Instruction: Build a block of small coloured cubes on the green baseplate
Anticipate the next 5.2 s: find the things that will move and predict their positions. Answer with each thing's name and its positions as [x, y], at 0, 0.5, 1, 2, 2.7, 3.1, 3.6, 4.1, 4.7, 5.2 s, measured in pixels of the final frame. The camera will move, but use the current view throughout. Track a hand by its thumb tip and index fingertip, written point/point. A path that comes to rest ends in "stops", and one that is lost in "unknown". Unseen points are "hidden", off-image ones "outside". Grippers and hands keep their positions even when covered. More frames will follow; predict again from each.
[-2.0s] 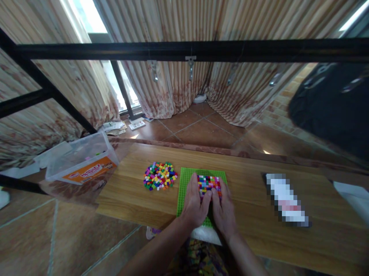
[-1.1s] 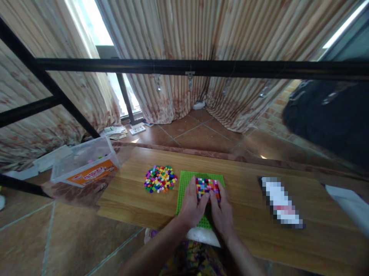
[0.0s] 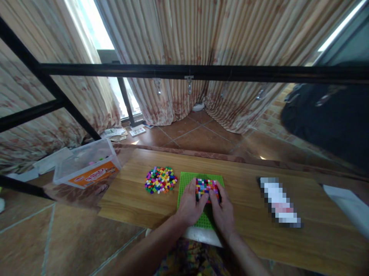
left hand: [205, 195]/[197, 179] [209, 211]/[195, 184] [207, 213]/[195, 182] [199, 204]/[195, 183] [198, 205]/[195, 183] [200, 204]/[197, 182] [201, 205]/[197, 181] [197, 194]/[196, 173] [168, 172]/[177, 168] [168, 174]/[173, 175]
right hand: [211, 192]/[215, 182] [211, 201]/[217, 184] [208, 207]/[219, 186] [204, 203]/[218, 187] [203, 205]/[219, 188] [205, 201]/[218, 186] [205, 198]/[217, 184] [205, 186]/[214, 175] [202, 173]/[201, 172] [202, 174]/[201, 172]

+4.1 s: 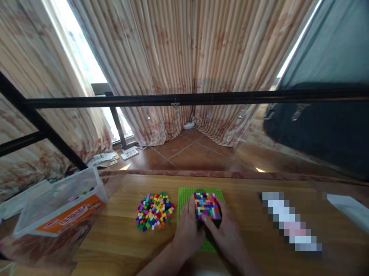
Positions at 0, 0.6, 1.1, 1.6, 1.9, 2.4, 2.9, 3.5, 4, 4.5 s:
small dark cube: hidden hidden hidden [165, 197] [181, 190] [195, 193] stops
left hand: [200, 224]/[195, 196] [165, 200]/[174, 193] [164, 202]/[171, 201] [166, 200]/[169, 200] [184, 191]/[188, 190] [195, 194]/[199, 191] [196, 196]/[202, 192] [196, 194]/[200, 191] [196, 193]/[200, 196] [197, 193]/[200, 195]
right hand: [208, 212]/[215, 197] [202, 197]/[201, 195] [203, 198]/[200, 196] [205, 194]/[202, 194] [207, 190]/[204, 193] [206, 191]/[203, 193] [205, 194]/[200, 190] [204, 197]/[197, 194] stops

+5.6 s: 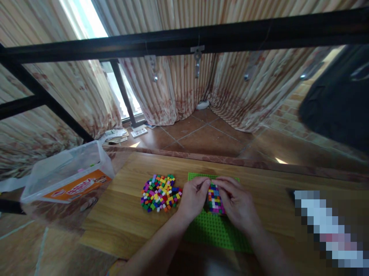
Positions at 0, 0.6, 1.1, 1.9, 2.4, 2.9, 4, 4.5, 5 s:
small green cube: hidden hidden hidden hidden hidden [178, 184] [208, 188] [205, 182] [210, 183]
left hand: [210, 181]/[216, 185] [209, 183]/[215, 185] [207, 180]/[213, 186] [168, 180]/[176, 177] [170, 181]/[178, 179] [174, 183]/[178, 184] [211, 190]/[211, 187] [208, 185]/[207, 183] [208, 189]/[210, 183]
right hand: [220, 188]/[210, 183] [221, 189]/[210, 185] [222, 185]/[215, 179] [220, 186]/[215, 183] [220, 187]/[214, 183] [220, 187]/[214, 184] [211, 196]/[208, 190] [225, 184]/[222, 183] [217, 188]/[215, 187]

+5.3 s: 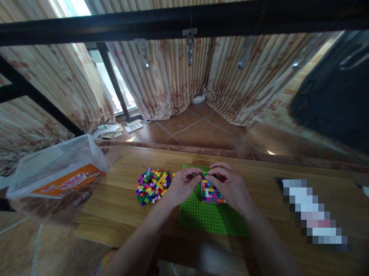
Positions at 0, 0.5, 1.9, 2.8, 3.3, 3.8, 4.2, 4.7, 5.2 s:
left hand: [202, 177]/[205, 173] [206, 174]/[206, 176] [204, 172]/[206, 178] [203, 172]/[206, 179] [205, 172]/[206, 178] [207, 172]/[207, 179] [207, 172]/[207, 180] [160, 162]/[163, 161] [149, 175]/[152, 172]

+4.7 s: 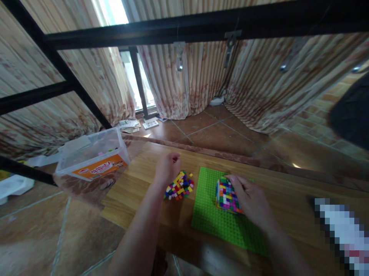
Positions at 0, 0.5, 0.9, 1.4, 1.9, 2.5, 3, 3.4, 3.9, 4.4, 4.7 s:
small lavender cube: [169, 167] [169, 167] [170, 167] [179, 165] [212, 171] [226, 179] [223, 178] [225, 178] [233, 182] hidden hidden
left hand: [180, 160]/[182, 160] [167, 172]/[169, 169] [171, 173]/[174, 169] [179, 167]/[180, 168] [209, 174]/[211, 175] [222, 178]/[222, 185] [219, 181]/[223, 178] [221, 184]/[224, 176] [223, 187]/[236, 181] [224, 187]/[236, 181] [216, 180]/[225, 171]

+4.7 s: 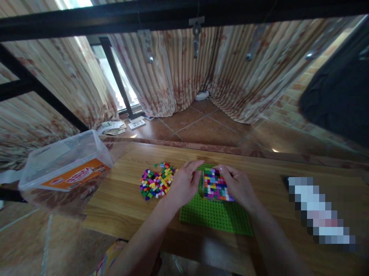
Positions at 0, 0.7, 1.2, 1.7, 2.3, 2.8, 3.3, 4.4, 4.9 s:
small dark green cube: [156, 165] [156, 165] [155, 164] [182, 164] [199, 169] [204, 171] [209, 173] [212, 173] [213, 172]
left hand: [199, 173]/[207, 163] [151, 165]/[153, 160] [156, 163]/[159, 164] [185, 164]/[191, 163] [198, 172]/[203, 171] [201, 173]/[206, 173] [207, 174]/[212, 176] [211, 175]/[215, 175] [211, 173]/[217, 172]

